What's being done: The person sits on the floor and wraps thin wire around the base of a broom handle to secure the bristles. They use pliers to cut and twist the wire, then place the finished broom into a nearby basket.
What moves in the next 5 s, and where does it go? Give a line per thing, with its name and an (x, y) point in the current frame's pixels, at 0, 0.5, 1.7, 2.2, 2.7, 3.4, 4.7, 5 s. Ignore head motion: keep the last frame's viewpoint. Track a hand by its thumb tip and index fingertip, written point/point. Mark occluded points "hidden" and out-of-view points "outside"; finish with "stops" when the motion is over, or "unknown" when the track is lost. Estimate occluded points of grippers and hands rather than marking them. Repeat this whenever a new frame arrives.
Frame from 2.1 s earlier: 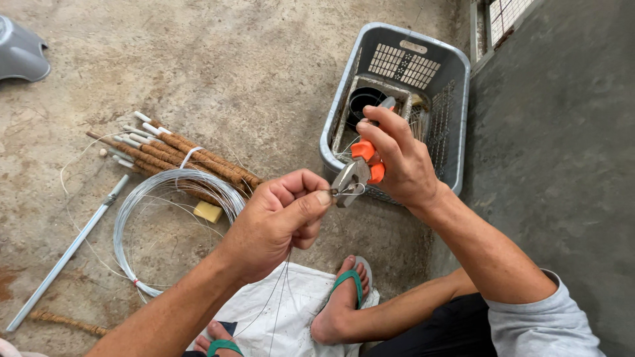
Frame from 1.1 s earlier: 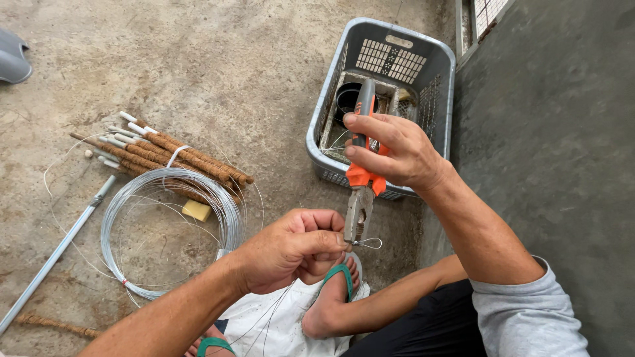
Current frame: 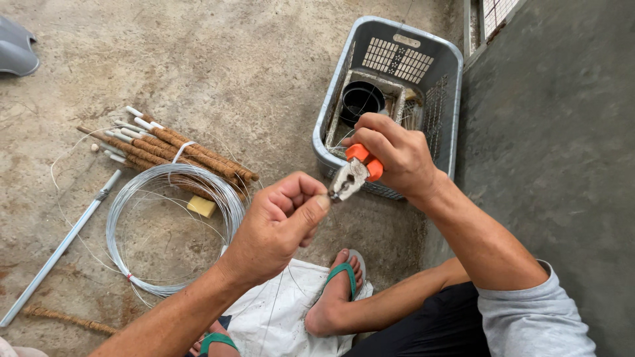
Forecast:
orange-handled pliers: (364, 163) (346, 163) (317, 173) (314, 224) (317, 229) stops
thin wire strand with looped end: (286, 260) (269, 235) (251, 231) (240, 197) (234, 177) (212, 171) (386, 129) (395, 118)
left hand: (324, 202)/(327, 205) (304, 185)/(303, 191) (266, 150)/(268, 157) (229, 135)/(231, 139) (206, 108)/(209, 115) (92, 74)/(93, 72) (399, 356)/(423, 333) (163, 203)/(165, 203)
right hand: (344, 149)/(356, 135) (343, 163)/(342, 135) (304, 184)/(304, 168) (294, 235)/(300, 211) (229, 188)/(219, 183) (248, 208)/(243, 220) (395, 119)/(405, 130) (410, 102)/(413, 106)

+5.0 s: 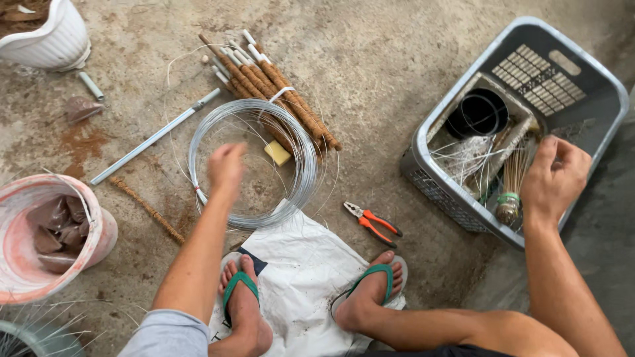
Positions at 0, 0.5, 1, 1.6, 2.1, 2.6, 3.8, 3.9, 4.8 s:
coil of silver wire: (252, 164) (255, 164) (252, 165) (278, 116) (378, 99) (279, 137) (157, 115) (118, 136) (135, 129)
thin wire strand with looped end: (516, 148) (447, 156) (414, 173) (417, 192) (446, 169) (430, 115) hidden hidden hidden
left hand: (247, 135)/(247, 136) (213, 187)/(193, 194) (207, 179)/(199, 187) (253, 64)/(270, 77) (329, 33)/(333, 71) (281, 105)/(269, 124) (126, 99)/(130, 72) (98, 83)/(106, 54) (126, 85)/(128, 67)
right hand: (547, 138)/(545, 143) (441, 159)/(442, 155) (415, 179)/(414, 176) (416, 199)/(412, 194) (448, 175)/(444, 175) (430, 118)/(425, 123) (245, 176)/(242, 154) (297, 132)/(304, 128) (351, 71)/(344, 74)

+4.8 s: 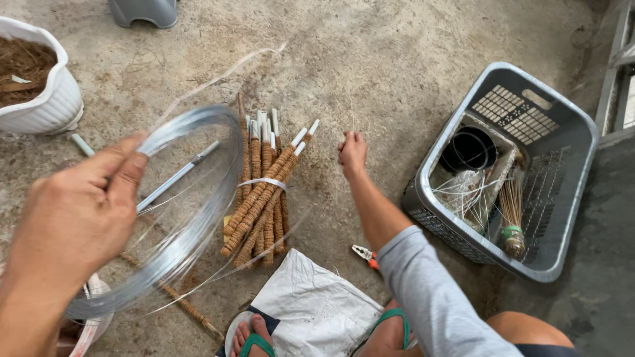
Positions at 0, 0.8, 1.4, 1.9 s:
coil of silver wire: (154, 210) (250, 152) (297, 164) (318, 181)
thin wire strand with looped end: hidden (424, 175) (404, 224) hidden
left hand: (141, 164)/(140, 144) (195, 51)/(234, 87) (262, 80)/(291, 94) (305, 119)/(342, 100)
right hand: (348, 119)/(340, 121) (450, 133)/(449, 128) (433, 187)/(434, 184) (458, 139)/(454, 129)

